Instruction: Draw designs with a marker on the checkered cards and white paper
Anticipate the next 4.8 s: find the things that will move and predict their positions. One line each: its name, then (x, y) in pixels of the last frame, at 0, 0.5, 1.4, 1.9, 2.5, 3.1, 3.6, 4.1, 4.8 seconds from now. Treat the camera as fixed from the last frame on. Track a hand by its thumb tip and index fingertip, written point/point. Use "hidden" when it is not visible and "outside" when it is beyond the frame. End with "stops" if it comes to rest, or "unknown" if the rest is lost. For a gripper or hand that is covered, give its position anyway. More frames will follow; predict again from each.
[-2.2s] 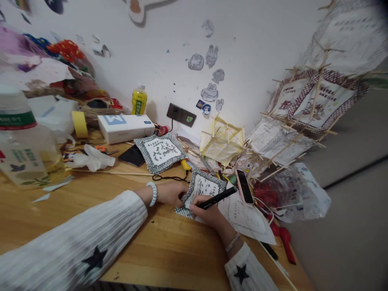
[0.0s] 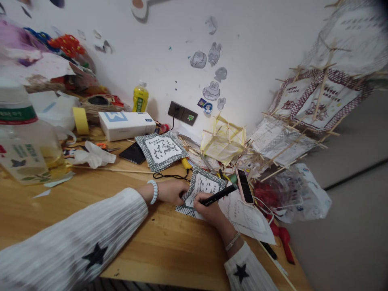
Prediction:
right hand: (195, 203)/(197, 208) (197, 203)/(199, 207) (189, 207)/(191, 212) (190, 204)/(192, 209) (192, 203)/(194, 208) (195, 202)/(196, 207) (186, 206)/(190, 211) (187, 207)/(189, 211) (190, 203)/(192, 208)

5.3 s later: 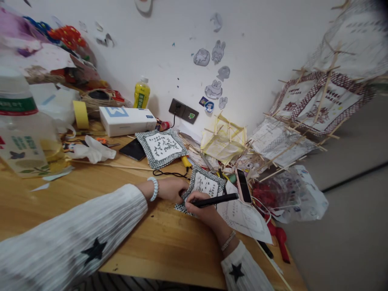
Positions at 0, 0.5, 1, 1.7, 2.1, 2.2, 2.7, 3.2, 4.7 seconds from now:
right hand: (186, 204)/(187, 207) (184, 206)/(185, 209) (184, 206)/(186, 209) (186, 205)/(186, 209) (186, 205)/(187, 208) (187, 205)/(187, 208) (189, 202)/(189, 207) (192, 200)/(193, 205) (194, 203)/(196, 209)

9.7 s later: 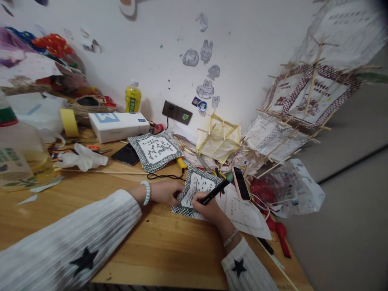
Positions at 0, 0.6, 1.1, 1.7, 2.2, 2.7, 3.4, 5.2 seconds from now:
black marker pen: (216, 191) (216, 191) (216, 192) (217, 191) (217, 193) (216, 193) (215, 195) (234, 196)
checkered-border paper card: (198, 188) (197, 189) (197, 189) (197, 189) (197, 189) (197, 189) (197, 190) (199, 175)
left hand: (177, 204)/(181, 202) (176, 204)/(181, 201) (177, 204)/(181, 201) (177, 204)/(180, 201) (177, 204)/(179, 201) (177, 204)/(180, 202) (177, 204)/(181, 202) (195, 192)/(196, 201)
right hand: (194, 203)/(196, 208) (193, 202)/(196, 208) (193, 203)/(196, 209) (194, 203)/(197, 209) (193, 205)/(195, 211) (193, 204)/(195, 210) (190, 206)/(192, 213) (227, 177)/(228, 172)

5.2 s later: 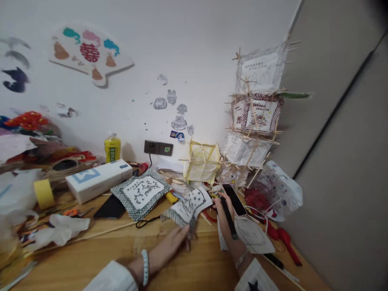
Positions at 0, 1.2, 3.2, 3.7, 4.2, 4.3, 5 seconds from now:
black marker pen: (229, 217) (199, 231) hidden (239, 213) (232, 224) (231, 219) (210, 220)
checkered-border paper card: (190, 207) (183, 211) (203, 216) (198, 226) stops
left hand: (189, 228)/(192, 237) (194, 227)/(188, 216) (189, 224)/(197, 213) (191, 237)/(194, 223) (183, 230)/(186, 202) (182, 231)/(190, 209) (181, 234)/(192, 222)
right hand: (217, 200)/(218, 194) (196, 219)/(194, 203) unknown

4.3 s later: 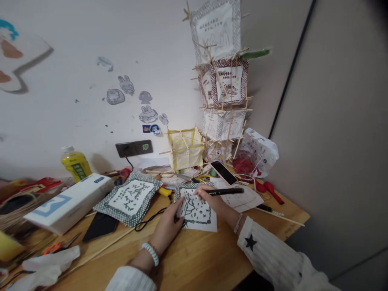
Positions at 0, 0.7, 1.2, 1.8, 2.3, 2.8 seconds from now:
black marker pen: (223, 192) (206, 199) (205, 201) (207, 197) (223, 196) (208, 216)
checkered-border paper card: (196, 209) (197, 207) (197, 206) (197, 206) (191, 200) (188, 224)
left hand: (183, 218)/(185, 197) (183, 221)/(190, 206) (182, 221)/(190, 210) (182, 222)/(188, 207) (199, 232)/(195, 203) (163, 208)/(168, 197)
right hand: (198, 191)/(196, 194) (189, 217)/(190, 221) (190, 218)/(189, 221) (192, 211)/(193, 215) (204, 184)/(202, 182) (196, 209)/(187, 207)

